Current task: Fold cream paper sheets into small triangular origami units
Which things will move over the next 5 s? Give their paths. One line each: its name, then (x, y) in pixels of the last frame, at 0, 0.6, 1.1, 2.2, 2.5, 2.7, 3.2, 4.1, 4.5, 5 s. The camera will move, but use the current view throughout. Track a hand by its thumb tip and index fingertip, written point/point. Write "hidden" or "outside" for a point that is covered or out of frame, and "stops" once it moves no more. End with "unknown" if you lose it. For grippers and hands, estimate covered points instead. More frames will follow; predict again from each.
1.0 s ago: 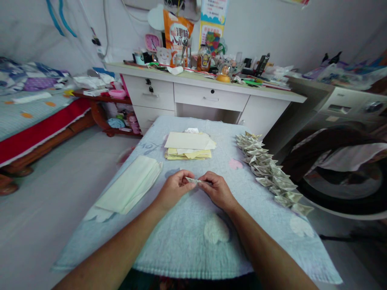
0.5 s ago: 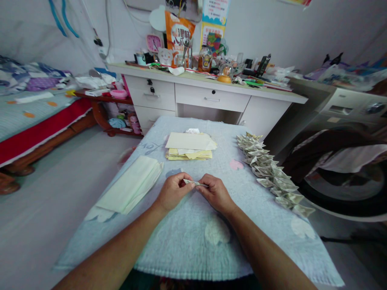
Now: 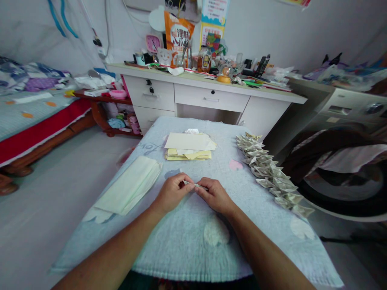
small folded paper origami unit: (193, 184) (192, 184) (193, 185) (195, 188) (195, 186) (195, 186) (198, 186) (199, 192) stops
left hand: (194, 185)/(193, 186) (195, 185)/(193, 187) (190, 178)/(191, 184) (196, 191)/(195, 183) (195, 190)/(194, 180) (196, 190)/(194, 181) (198, 195)/(197, 184) (197, 203)/(197, 195) (197, 200)/(198, 192) (197, 196)/(201, 191)
right hand: (194, 189)/(197, 195) (195, 188)/(198, 197) (196, 188)/(196, 196) (198, 185)/(199, 180) (197, 187)/(197, 185) (197, 189)/(198, 186) (199, 194)/(201, 188) (200, 199)/(202, 192) (205, 189)/(201, 178) (205, 185)/(201, 183)

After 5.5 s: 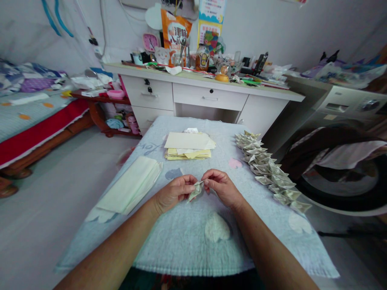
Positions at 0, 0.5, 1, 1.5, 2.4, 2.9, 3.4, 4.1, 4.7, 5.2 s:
small folded paper origami unit: (197, 190) (211, 169) (266, 147) (264, 148) hidden hidden hidden hidden hidden hidden
cream paper sheet with handwriting: (193, 141) (193, 141) (193, 141) (193, 141) (193, 141) (193, 139) (191, 140) (190, 144) (198, 174) (199, 176)
left hand: (196, 188)/(198, 186) (191, 177)/(194, 173) (193, 182)/(195, 175) (193, 183)/(196, 176) (194, 183)/(196, 178) (184, 174)/(183, 173) (185, 175)/(185, 174) (186, 176)/(185, 170) (189, 181)/(193, 177) (190, 177)/(193, 175)
right hand: (204, 181)/(203, 181) (221, 166)/(222, 168) (272, 144)/(272, 146) (270, 145)/(270, 146) (197, 152)/(195, 148) (184, 151)/(184, 154) (187, 146)/(187, 149) (198, 144)/(199, 145) (210, 184)/(208, 171) (213, 176)/(210, 176)

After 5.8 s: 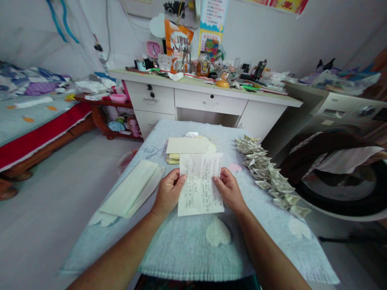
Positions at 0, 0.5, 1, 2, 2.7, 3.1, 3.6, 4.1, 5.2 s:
cream paper sheet with handwriting: (200, 184) (198, 176) (201, 172) (200, 183) (196, 184) (197, 184) (198, 185) (199, 178) (199, 183)
left hand: (186, 178)/(189, 174) (189, 177)/(190, 171) (183, 175)/(183, 162) (187, 186)/(193, 180) (188, 186)/(188, 175) (190, 188)/(190, 180) (188, 187)/(189, 174) (196, 187)/(196, 178) (189, 189)/(195, 184)
right hand: (214, 178)/(214, 175) (215, 186)/(212, 171) (214, 179)/(212, 182) (215, 180)/(213, 178) (203, 196)/(201, 191) (205, 199)/(201, 191) (209, 193)/(207, 194) (208, 193)/(205, 194) (204, 197)/(205, 199)

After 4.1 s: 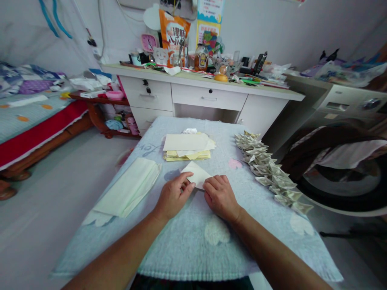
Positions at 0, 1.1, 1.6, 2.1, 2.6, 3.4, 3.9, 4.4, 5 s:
left hand: (194, 184)/(194, 176) (186, 186)/(193, 182) (193, 190)/(194, 191) (192, 190)/(192, 190) (192, 189)/(192, 190) (192, 188)/(192, 189) (187, 188)/(192, 189) (187, 193)/(193, 191) (191, 189)/(192, 191)

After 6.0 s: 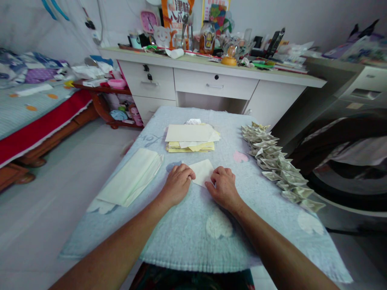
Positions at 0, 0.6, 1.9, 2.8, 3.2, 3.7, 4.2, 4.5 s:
left hand: (189, 176)/(195, 180) (196, 181)/(195, 181) (195, 183)/(194, 181) (193, 181)/(200, 182) (194, 181)/(199, 181) (193, 180)/(200, 181) (193, 182)/(200, 182) (198, 183)/(201, 183)
right hand: (207, 182)/(211, 186) (209, 181)/(212, 184) (210, 185)/(213, 187) (209, 182)/(207, 179) (209, 193)/(197, 187) (221, 202)/(209, 194) (229, 192)/(225, 194) (204, 172)/(201, 159)

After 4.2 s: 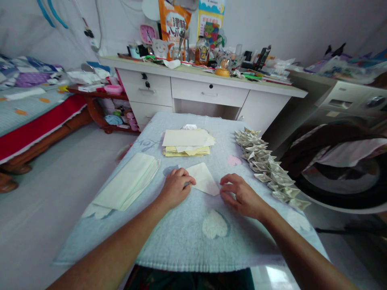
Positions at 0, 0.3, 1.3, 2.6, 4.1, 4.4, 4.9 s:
cream paper sheet with handwriting: (203, 178) (202, 179) (198, 182) (196, 188) stops
left hand: (189, 185)/(196, 185) (194, 186)/(196, 186) (189, 174)/(191, 165) (192, 183)/(199, 176) stops
right hand: (223, 194)/(219, 195) (200, 175)/(196, 163) (207, 173)/(207, 168) (202, 187)/(198, 188) (200, 190)/(197, 190) stops

